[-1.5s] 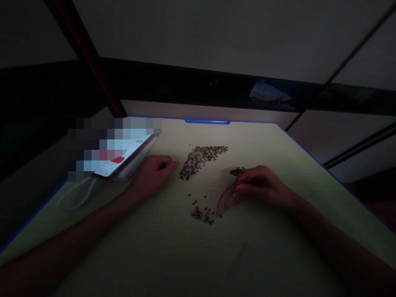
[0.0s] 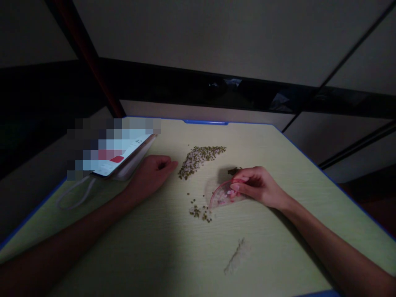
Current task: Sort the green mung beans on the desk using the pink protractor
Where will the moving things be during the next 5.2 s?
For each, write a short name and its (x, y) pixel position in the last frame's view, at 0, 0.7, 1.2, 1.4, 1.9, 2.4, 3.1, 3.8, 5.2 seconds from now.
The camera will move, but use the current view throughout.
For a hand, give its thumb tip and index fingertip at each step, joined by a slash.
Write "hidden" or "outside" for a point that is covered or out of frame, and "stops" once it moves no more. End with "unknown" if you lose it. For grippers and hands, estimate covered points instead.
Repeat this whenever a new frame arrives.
pink translucent protractor: (224, 196) (224, 195) (222, 194) (220, 193) (220, 196) (221, 200) (225, 205) (221, 203) (225, 210)
right hand: (230, 190)/(232, 194) (230, 190)/(233, 193) (228, 188)/(230, 194) (227, 188)/(228, 193) (228, 190)/(227, 194) (230, 192)/(230, 195) (231, 196)/(234, 201) (228, 195)/(230, 200) (231, 200)/(233, 207)

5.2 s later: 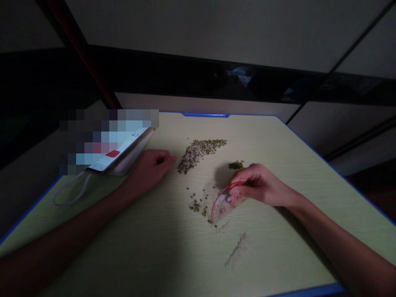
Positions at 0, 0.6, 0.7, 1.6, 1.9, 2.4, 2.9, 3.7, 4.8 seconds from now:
pink translucent protractor: (225, 205) (226, 204) (225, 202) (221, 204) (223, 196) (222, 193) (220, 188) (222, 197) (222, 194)
right hand: (230, 194)/(232, 202) (231, 194)/(234, 200) (231, 192)/(235, 198) (226, 196)/(230, 201) (228, 190)/(232, 194) (228, 188)/(230, 192) (226, 184)/(227, 188) (228, 190)/(232, 194) (228, 190)/(232, 193)

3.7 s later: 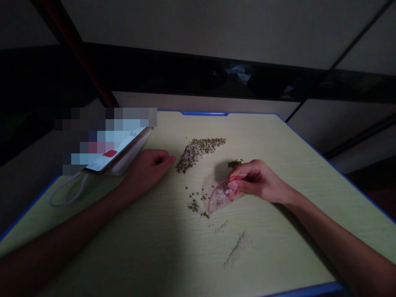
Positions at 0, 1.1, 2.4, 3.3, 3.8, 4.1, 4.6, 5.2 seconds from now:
pink translucent protractor: (222, 196) (222, 193) (221, 200) (220, 190) (215, 188) (213, 187) (213, 187) (217, 195)
right hand: (228, 189)/(231, 193) (227, 189)/(232, 192) (227, 191)/(231, 196) (225, 187)/(228, 190) (221, 185)/(224, 189) (220, 181)/(222, 189) (220, 183)/(222, 188) (223, 188)/(227, 193)

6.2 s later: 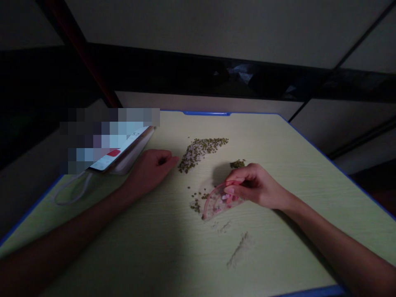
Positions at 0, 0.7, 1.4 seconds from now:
pink translucent protractor: (218, 201) (223, 222) (220, 207)
right hand: (224, 192)/(229, 198) (228, 212)/(228, 217) (224, 201)/(231, 210)

